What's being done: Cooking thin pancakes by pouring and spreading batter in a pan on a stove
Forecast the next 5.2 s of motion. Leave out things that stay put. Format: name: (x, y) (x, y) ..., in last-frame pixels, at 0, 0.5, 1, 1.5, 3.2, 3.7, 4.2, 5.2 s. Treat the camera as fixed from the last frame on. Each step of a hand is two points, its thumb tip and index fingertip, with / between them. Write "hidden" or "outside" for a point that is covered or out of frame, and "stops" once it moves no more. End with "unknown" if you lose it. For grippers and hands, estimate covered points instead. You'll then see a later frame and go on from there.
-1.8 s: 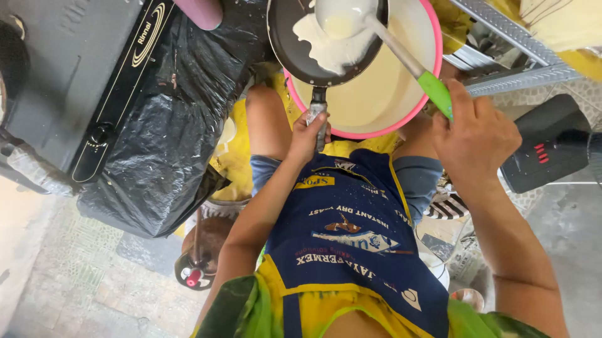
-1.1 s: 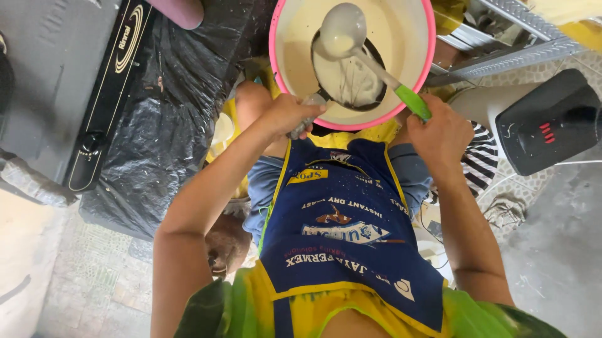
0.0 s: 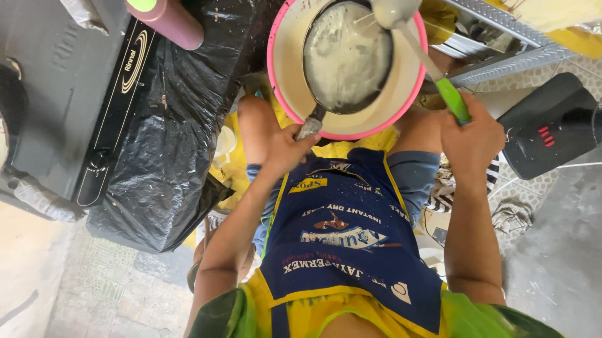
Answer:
black frying pan with wrapped handle: (348, 57) (356, 75) (345, 40) (316, 1) outside outside outside hidden
black frying pan with wrapped handle: (83, 11) (63, 2) outside outside hidden outside (64, 111) (349, 95)
ladle with green handle: (421, 54) (373, 121) (365, 124) hidden (386, 129) stops
sauce squeeze bottle with green cap: (167, 19) (167, 19) (167, 19) (167, 19) (167, 19) (167, 19) (165, 17) (416, 103)
left hand: (318, 135)/(313, 135) (291, 129)/(286, 114) (304, 123)/(294, 113) (267, 102)/(273, 105) (275, 125)/(277, 153) (328, 74)/(297, 34) (179, 197)/(181, 203) (321, 161)/(313, 174)
right hand: (449, 115)/(462, 91) (395, 140)/(394, 127) (359, 130)/(370, 109) outside outside outside/(346, 27) (168, 52)/outside (392, 122)/(421, 98)

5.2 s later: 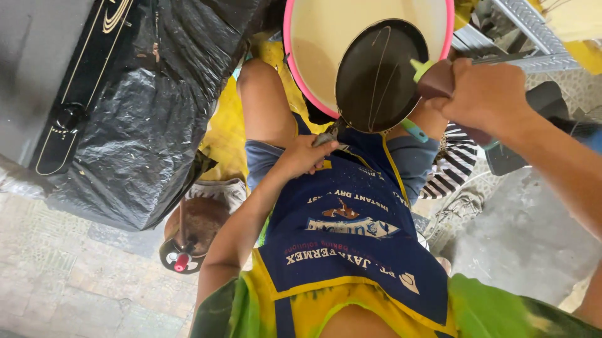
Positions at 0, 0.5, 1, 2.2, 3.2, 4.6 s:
black frying pan with wrapped handle: (381, 75) (290, 32) (168, 28) (367, 26) (389, 41) (428, 60)
ladle with green handle: (410, 128) (410, 128) hidden (409, 59) (411, 64) (494, 58)
sauce squeeze bottle with green cap: (453, 96) outside hidden outside stops
left hand: (337, 143)/(324, 155) (267, 147)/(268, 156) (239, 180)/(235, 178) (318, 82)/(306, 106) (348, 98)/(341, 118) (364, 136)/(352, 146)
right hand: (424, 112)/(455, 91) outside (272, 28)/outside (464, 112)/(467, 83) (453, 121)/(463, 93) (498, 129)/(520, 106)

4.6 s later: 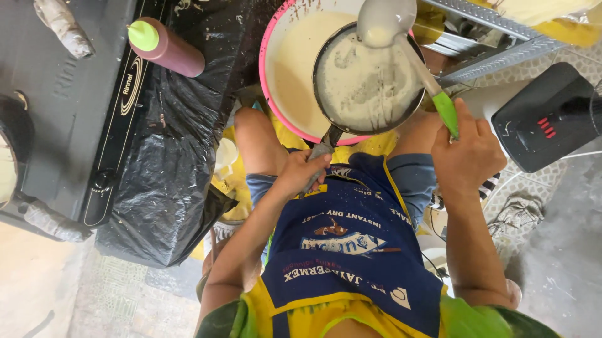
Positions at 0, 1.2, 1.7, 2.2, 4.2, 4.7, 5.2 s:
black frying pan with wrapped handle: (370, 79) (317, 63) (337, 85) (290, 92) outside stops
black frying pan with wrapped handle: (4, 167) (4, 167) (4, 167) (4, 167) hidden (171, 7) (72, 188)
ladle with green handle: (417, 64) (390, 92) (367, 120) (385, 130) stops
sauce squeeze bottle with green cap: (167, 49) (167, 49) (167, 49) (167, 49) (167, 49) (163, 43) (158, 37)
left hand: (330, 155)/(325, 166) (287, 148)/(272, 148) (285, 147)/(272, 136) (291, 168)/(293, 179) (125, 132)/(93, 124) (321, 114)/(293, 90) (170, 238)/(174, 238)
right hand: (450, 125)/(459, 99) (415, 126)/(409, 116) (387, 137)/(386, 129) (226, 170)/(225, 167) outside (313, 68)/(295, 102) (152, 68)/(164, 11)

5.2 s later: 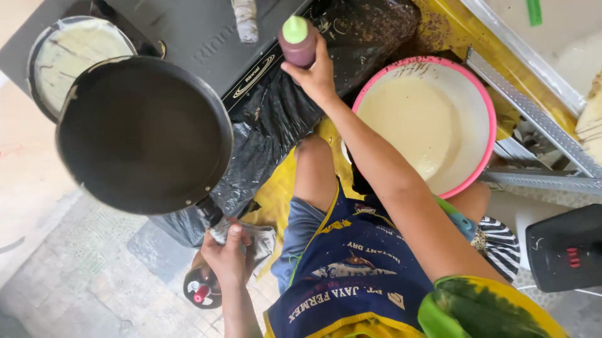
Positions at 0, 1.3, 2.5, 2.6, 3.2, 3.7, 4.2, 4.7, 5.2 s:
black frying pan with wrapped handle: (144, 134) (408, 128) (389, 118) (389, 113) (403, 107) (396, 99) (427, 123) (439, 142) (456, 150)
ladle with green handle: (450, 211) (450, 211) (472, 173) (490, 172) (459, 144) (482, 117) (464, 143) (505, 153) (534, 153)
sauce squeeze bottle with green cap: (298, 43) (497, 151) (279, 72) stops
left hand: (237, 222)/(235, 222) (364, 201)/(360, 212) (359, 175)/(336, 176) (356, 168)/(334, 167) (378, 150)/(363, 165) (371, 171)/(373, 183) (398, 162)/(388, 177) (406, 193)/(388, 197) (411, 207)/(398, 209)
right hand: (282, 66)/(317, 27) (473, 150)/(506, 136) (494, 190)/(494, 190) (525, 201)/(524, 196) (510, 198)/(506, 174) (527, 181)/(526, 154) (507, 208)/(514, 181) (522, 215)/(540, 196) (554, 226)/(573, 204)

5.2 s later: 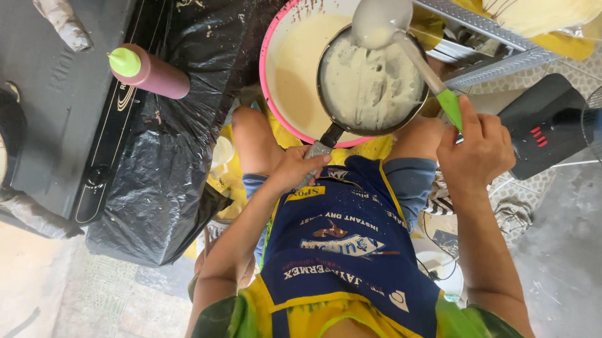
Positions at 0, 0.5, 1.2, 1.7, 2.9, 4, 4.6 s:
black frying pan with wrapped handle: (62, 19) (62, 19) (62, 19) (62, 19) (62, 19) outside outside
black frying pan with wrapped handle: (373, 80) (358, 68) (363, 78) (322, 73) (286, 56) outside outside
ladle with green handle: (417, 58) (420, 65) (398, 61) (412, 69) hidden (380, 134) (380, 134)
left hand: (329, 157)/(320, 164) (322, 153)/(313, 162) (324, 157)/(318, 164) (297, 151)/(280, 157) (293, 132)/(292, 145) outside (267, 87)/(283, 89)
right hand: (459, 126)/(464, 98) (469, 139)/(471, 114) (453, 126)/(452, 100) (444, 123)/(452, 100) (37, 4)/(90, 32) outside outside

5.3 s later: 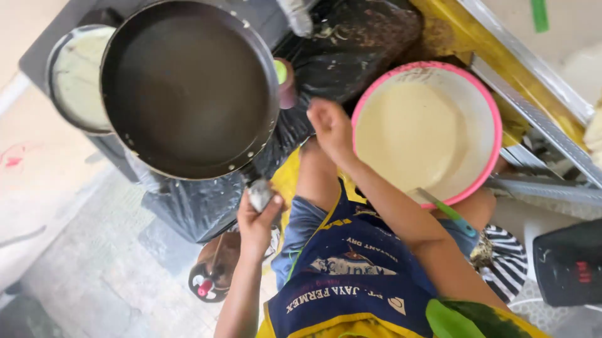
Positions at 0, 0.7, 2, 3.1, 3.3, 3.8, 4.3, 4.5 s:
black frying pan with wrapped handle: (190, 89) (397, 159) (204, 111) (411, 125) (417, 128) (402, 113) (430, 127) (421, 149)
ladle with green handle: (440, 207) (440, 207) (440, 207) (468, 179) (459, 162) (474, 133) (451, 152) (465, 151)
sauce squeeze bottle with green cap: (284, 83) (442, 200) hidden (281, 82) stops
left hand: (286, 198)/(274, 188) (355, 212)/(348, 221) (265, 231)/(268, 224) (365, 167)/(345, 170) (373, 162)/(358, 172) (358, 171)/(364, 182) (386, 164)/(381, 178) (388, 173)/(376, 182)
right hand: (302, 120)/(316, 108) (411, 208)/(439, 176) (298, 123)/(315, 90) (528, 230)/(532, 205) (513, 223)/(511, 195) (516, 194)/(520, 171) (494, 213)/(498, 194) (492, 213)/(505, 193)

